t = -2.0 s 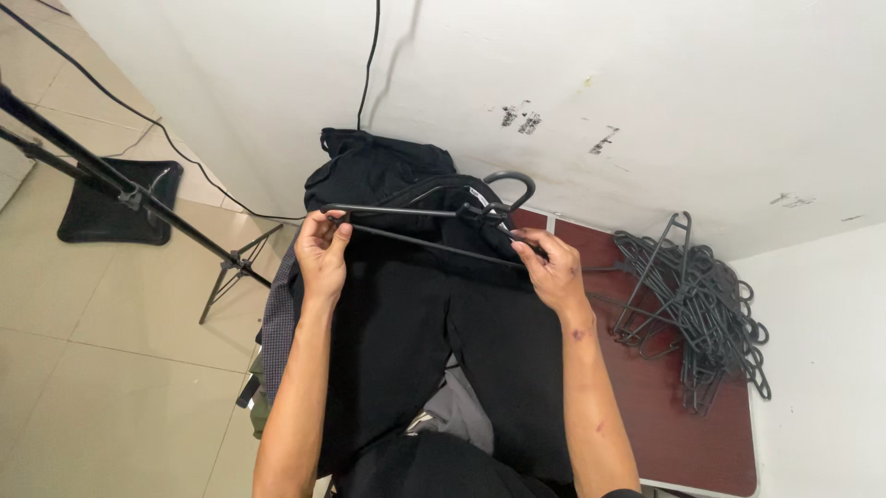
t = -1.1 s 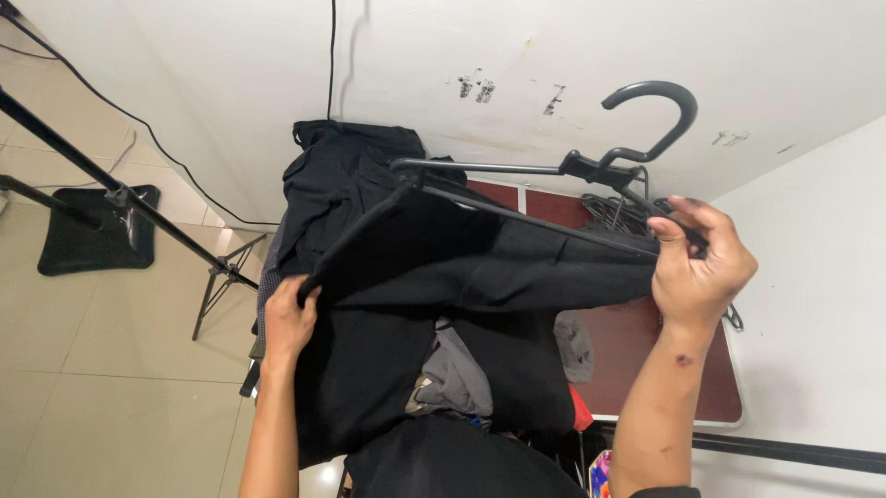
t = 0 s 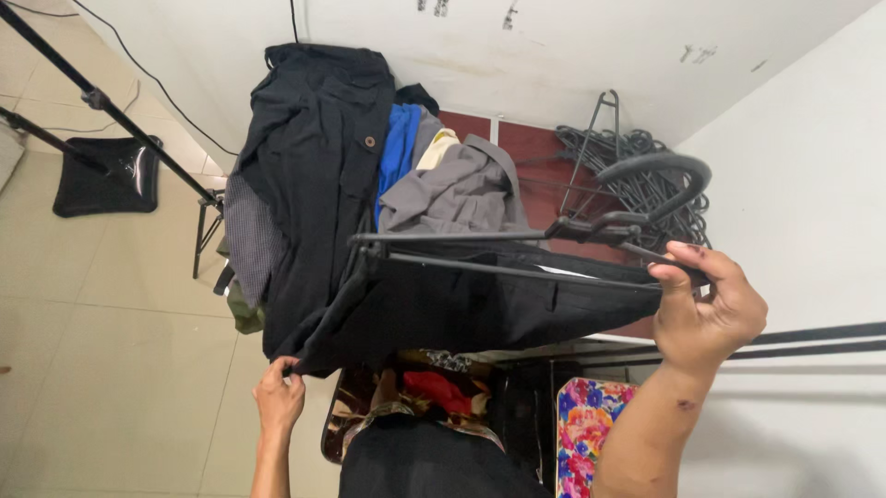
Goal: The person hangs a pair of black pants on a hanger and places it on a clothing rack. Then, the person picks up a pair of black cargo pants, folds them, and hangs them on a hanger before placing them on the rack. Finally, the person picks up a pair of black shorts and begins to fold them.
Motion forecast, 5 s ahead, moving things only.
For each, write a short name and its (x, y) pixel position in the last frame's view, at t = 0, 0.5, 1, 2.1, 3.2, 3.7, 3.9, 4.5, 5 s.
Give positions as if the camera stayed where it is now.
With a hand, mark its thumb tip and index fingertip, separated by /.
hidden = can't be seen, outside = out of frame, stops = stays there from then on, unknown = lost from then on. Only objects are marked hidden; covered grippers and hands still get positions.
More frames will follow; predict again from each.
black plastic hanger: (581, 235) (606, 300) (633, 284) (695, 326) outside outside outside outside outside
black pants: (464, 304) (521, 352) (537, 343) (584, 359) (644, 409) (662, 441) (662, 456) outside outside
left hand: (294, 372)/(295, 361) (417, 302)/(426, 261) (453, 275)/(464, 257) (549, 254)/(559, 236) (458, 318)/(469, 311) (449, 306)/(464, 302) (463, 324)/(477, 310) outside outside
right hand: (659, 254)/(682, 257) (687, 331)/(709, 334) (717, 328)/(743, 337) (755, 394)/(782, 404) outside outside outside outside outside

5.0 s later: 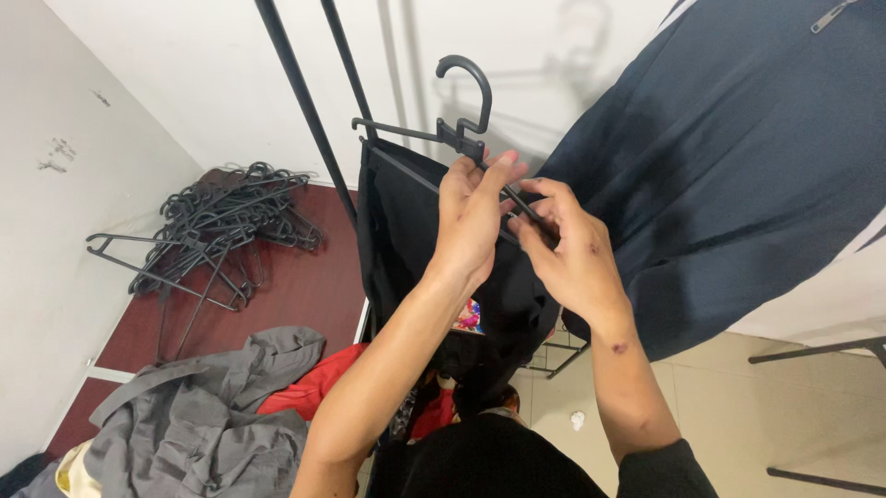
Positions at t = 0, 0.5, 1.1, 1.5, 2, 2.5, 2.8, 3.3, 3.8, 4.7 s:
black plastic hanger: (457, 142) (470, 164) (440, 263) (466, 193) (494, 196) (530, 197) (548, 172) (557, 106) (542, 141) outside
black pants: (498, 318) (482, 294) (440, 352) (470, 337) (494, 332) (490, 341) (497, 333) (502, 293) (522, 278) (604, 251)
left hand: (506, 158)/(493, 147) (496, 226)/(494, 185) (397, 299)/(443, 277) (331, 223)/(308, 159) (387, 260)/(347, 209) (423, 202)/(390, 207) (430, 177)/(389, 185) (482, 183)/(455, 198) (507, 257)/(503, 231) outside
right hand: (516, 224)/(526, 188) (552, 213)/(568, 163) (553, 193)/(560, 178) (618, 169)/(628, 160) (641, 194)/(654, 187) (653, 191)/(678, 177) (672, 191)/(711, 162) (525, 204)/(583, 141) (520, 192)/(573, 129) (780, 268)/(852, 195)

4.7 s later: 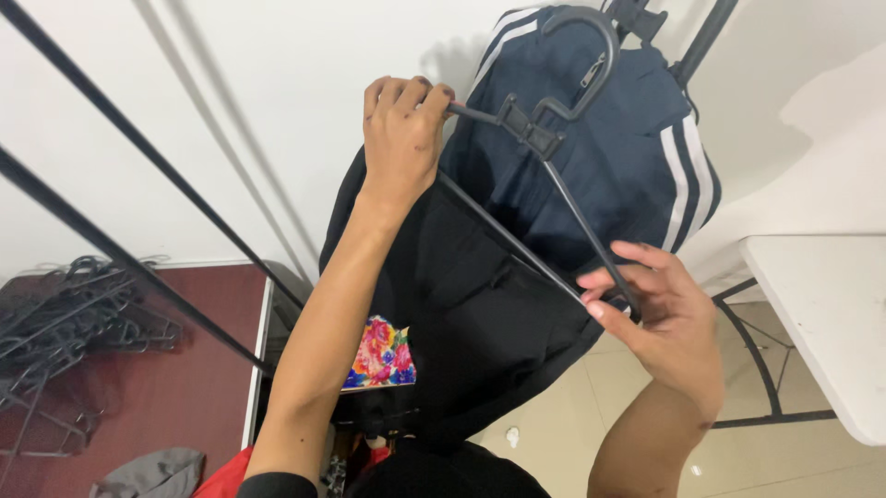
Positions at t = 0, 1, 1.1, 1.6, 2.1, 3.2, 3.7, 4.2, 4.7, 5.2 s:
black plastic hanger: (529, 134) (593, 8) (567, 108) stops
black pants: (464, 318) (515, 244) (512, 236) (534, 232) (525, 237) (526, 221) (523, 221) (512, 263) (531, 273) (533, 252)
left hand: (446, 104)/(448, 94) (495, 39)/outside (479, 65)/(451, 16) (433, 165)/(429, 155) (402, 200)/(379, 167) (415, 143)/(417, 133) (463, 224)/(452, 197) (538, 240)/(542, 185) (552, 238)/(561, 179) (559, 261)/(559, 197)
right hand: (596, 304)/(622, 240) (656, 215)/(673, 211) (641, 236)/(676, 225) (623, 269)/(672, 254) (622, 276)/(661, 264) (596, 290)/(617, 281) (563, 324)/(580, 315) (545, 372)/(557, 362) (535, 434)/(535, 424) (562, 345)/(586, 330)

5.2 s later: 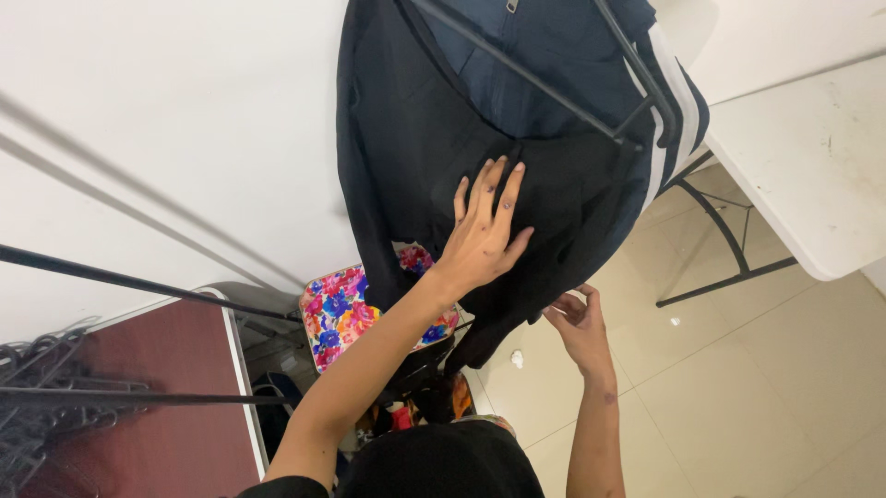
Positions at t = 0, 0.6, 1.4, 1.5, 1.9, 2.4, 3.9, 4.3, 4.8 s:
black pants: (498, 221) (490, 233) (473, 204) (466, 212) (444, 209) (418, 202) (376, 331) stops
left hand: (531, 231)/(520, 165) (519, 202)/(519, 149) (326, 118)/(312, 102) (316, 135)/(308, 123) (282, 213)/(277, 207) (238, 238)/(225, 222) (334, 478)/(309, 456) outside outside
right hand: (547, 309)/(566, 287) (568, 315)/(591, 300) (538, 311)/(556, 291) (533, 307)/(559, 283) (527, 292)/(559, 275) (531, 293)/(553, 277) (455, 413)/(456, 401) (428, 435)/(423, 419) (394, 471)/(387, 453)

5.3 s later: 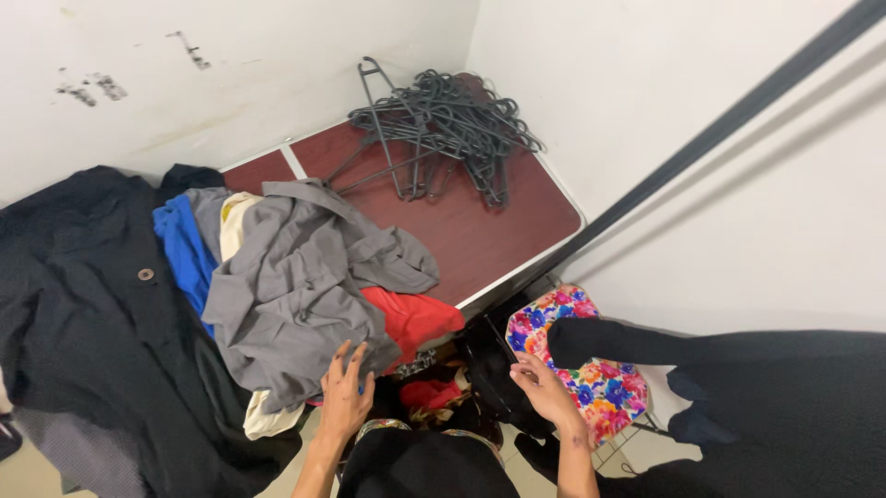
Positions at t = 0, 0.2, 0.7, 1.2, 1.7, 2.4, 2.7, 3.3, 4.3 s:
black cargo pants: (104, 318) (104, 318) (104, 318) (104, 318) (104, 318) (104, 318) (104, 318) (76, 330) (70, 327)
left hand: (370, 376)/(363, 344) (352, 370)/(346, 338) (326, 370)/(314, 339) (398, 396)/(377, 366) (412, 438)/(383, 416) (251, 424)/(207, 413) (210, 407)/(142, 406) (161, 333)/(78, 336) (154, 317)/(110, 327)
right hand: (513, 373)/(517, 354) (487, 352)/(490, 326) (464, 326)/(460, 302) (492, 324)/(481, 305) (487, 337)/(471, 319) (414, 341)/(402, 314) (385, 342)/(374, 313) (353, 323)/(346, 292) (306, 292)/(298, 267)

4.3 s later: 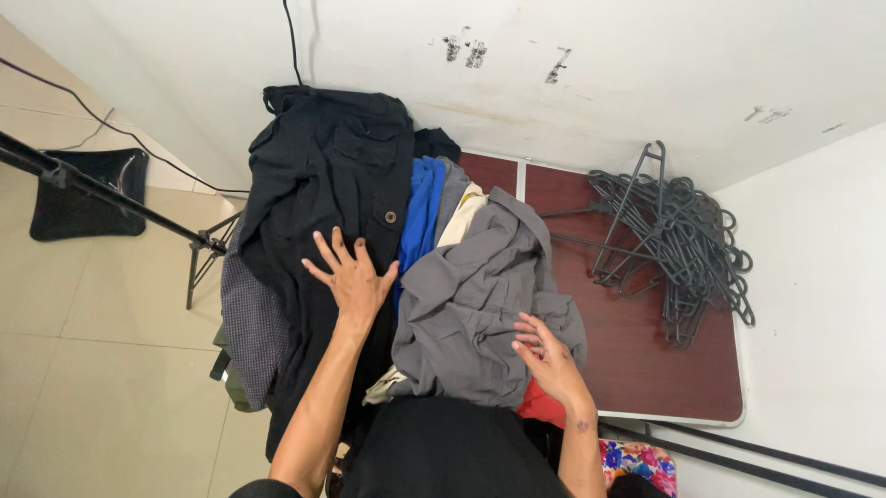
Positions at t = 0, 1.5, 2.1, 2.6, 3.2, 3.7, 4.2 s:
black cargo pants: (332, 221) (356, 243) (365, 249) (347, 248) (337, 248) (354, 260) (383, 408)
left hand: (389, 262)/(356, 245) (433, 316)/(415, 287) (445, 333)/(424, 300) (453, 272)/(433, 235) (404, 246)/(408, 221) (325, 249)/(323, 233) outside
right hand: (515, 345)/(520, 313) (468, 318)/(485, 283) (460, 301)/(484, 258) (428, 347)/(425, 331) (524, 351)/(524, 334) (533, 347)/(542, 317) (512, 333)/(541, 276)

